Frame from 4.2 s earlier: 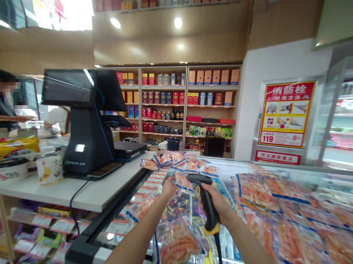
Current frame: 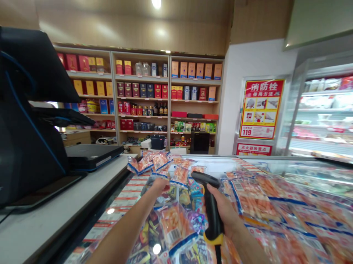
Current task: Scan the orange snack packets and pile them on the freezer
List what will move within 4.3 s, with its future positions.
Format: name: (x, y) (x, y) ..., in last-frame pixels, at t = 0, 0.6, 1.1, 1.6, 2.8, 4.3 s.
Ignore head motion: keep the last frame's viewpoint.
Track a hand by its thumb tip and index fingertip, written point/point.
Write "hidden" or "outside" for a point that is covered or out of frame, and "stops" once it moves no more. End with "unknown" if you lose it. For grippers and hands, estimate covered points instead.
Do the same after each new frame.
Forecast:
black and yellow barcode scanner: (211, 205) (204, 218) (204, 217) (203, 219) (204, 218) (211, 226)
orange snack packet with blue trim: (180, 176) (175, 186) (167, 189) (161, 195) hidden (124, 215)
left hand: (170, 176)/(169, 176) (165, 180)/(165, 180) (161, 181)/(162, 181) (156, 188)/(156, 188) unknown
right hand: (209, 186)/(203, 201) (200, 195)/(195, 208) (201, 194)/(195, 210) (199, 194)/(193, 212) (199, 194)/(195, 214) (204, 197)/(200, 212)

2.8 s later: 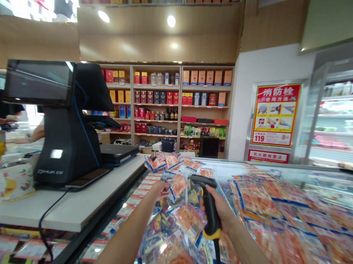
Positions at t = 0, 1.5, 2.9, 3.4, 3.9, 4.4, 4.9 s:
black and yellow barcode scanner: (210, 205) (215, 208) (143, 201) (137, 205) (129, 218) (122, 224) (136, 249)
orange snack packet with blue trim: (206, 173) hidden (204, 172) (194, 184) (194, 193) (196, 194) (204, 175)
right hand: (206, 187)/(202, 201) (210, 186)/(207, 197) (209, 171)/(214, 170) (198, 187)/(196, 189) (201, 193)/(202, 190) (203, 185)/(203, 185) (214, 175)/(212, 175)

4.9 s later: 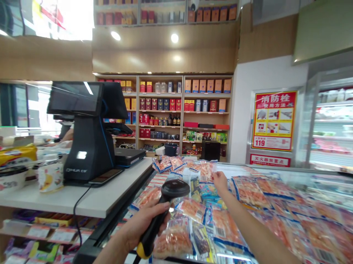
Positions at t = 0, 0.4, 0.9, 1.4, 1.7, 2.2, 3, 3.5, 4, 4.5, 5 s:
black and yellow barcode scanner: (159, 216) (160, 209) (147, 206) (146, 193) (144, 185) (155, 172) (154, 193) (146, 187) (149, 184) (151, 187) (154, 191)
orange snack packet with blue trim: (206, 172) (210, 175) (212, 188) hidden hidden hidden hidden hidden hidden hidden hidden
orange snack packet with blue trim: hidden hidden (177, 164) (177, 164) (177, 163) (180, 161) (190, 168) (201, 189) stops
orange snack packet with blue trim: hidden hidden hidden hidden hidden hidden hidden (173, 163) (176, 166) (183, 169) (189, 172)
left hand: (169, 203)/(169, 208) (170, 198)/(171, 202) (157, 195)/(157, 200) (151, 189)/(150, 199) (150, 177)/(150, 186) (160, 163)/(160, 170) (164, 180)/(164, 187) (155, 175)/(155, 184) (156, 176)/(155, 185) (159, 175)/(160, 182) (162, 180)/(163, 186)
right hand: (214, 173)/(213, 174) (217, 177)/(217, 177) (215, 182)/(213, 181) (188, 164)/(188, 165) (187, 164)/(188, 164) (187, 165)/(187, 166) (198, 172)/(199, 173) (210, 188)/(212, 188) (181, 170)/(183, 175) (190, 174)/(190, 175) (196, 178)/(196, 179)

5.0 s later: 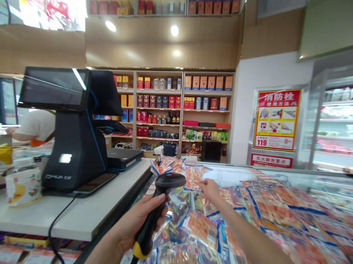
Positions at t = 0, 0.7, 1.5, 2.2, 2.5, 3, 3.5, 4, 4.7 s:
black and yellow barcode scanner: (154, 213) (145, 206) (155, 195) (151, 219) (153, 219) (142, 218) (126, 206) (129, 199) (135, 214)
orange snack packet with blue trim: (194, 178) (225, 193) stops
orange snack packet with blue trim: (200, 170) (200, 170) (199, 169) (197, 168) (205, 171) (223, 178) stops
orange snack packet with blue trim: hidden hidden hidden hidden hidden (179, 168) (173, 163) (167, 165) (176, 182)
left hand: (165, 196)/(166, 204) (156, 191)/(154, 202) (162, 187)/(162, 197) (162, 200)/(163, 211) (167, 199)/(167, 211) (152, 202)/(154, 215) (135, 198)/(135, 208) (136, 194)/(134, 207) (145, 199)/(145, 215)
right hand: (202, 184)/(201, 186) (208, 170)/(210, 173) unknown

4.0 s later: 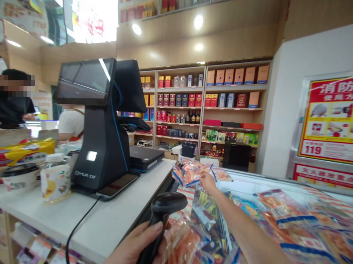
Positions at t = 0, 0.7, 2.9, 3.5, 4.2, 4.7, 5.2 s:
black and yellow barcode scanner: (156, 229) outside (172, 186) (162, 170) (198, 170) (201, 163) (212, 163)
orange snack packet with blue trim: (197, 174) (242, 227) hidden hidden hidden hidden hidden
orange snack packet with blue trim: hidden hidden (205, 177) (220, 172) (231, 165) (230, 163) (231, 158)
left hand: (165, 222)/(163, 244) (189, 256)/outside (179, 179)/(179, 191) (174, 161)/(174, 172) (208, 158)/(207, 169) (208, 155)/(208, 168) (218, 157)/(219, 174)
right hand: (202, 180)/(200, 180) (240, 217)/(239, 220) (209, 175)/(209, 179) (228, 164)/(230, 163) (242, 158)/(242, 156) (243, 156)/(243, 156) (242, 151)/(244, 151)

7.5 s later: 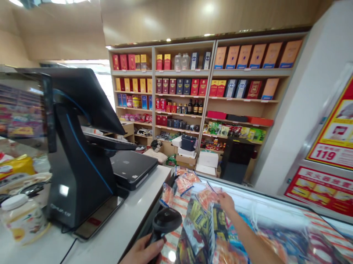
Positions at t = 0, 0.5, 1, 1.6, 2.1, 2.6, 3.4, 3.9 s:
black and yellow barcode scanner: (158, 237) outside outside outside outside outside outside outside
orange snack packet with blue trim: (208, 197) (223, 206) (233, 215) (241, 231) (237, 233) (222, 240) hidden hidden
orange snack packet with blue trim: hidden hidden hidden (218, 200) (218, 200) (218, 200) (225, 210) (228, 211)
left hand: (163, 237)/(164, 249) outside outside outside outside outside outside outside
right hand: (218, 194)/(216, 196) (232, 189)/(230, 189) (242, 192)/(241, 192) (247, 200)/(245, 200) (242, 203)/(240, 204) (219, 235)/(220, 225) (232, 217)/(233, 219) (236, 217)/(237, 218)

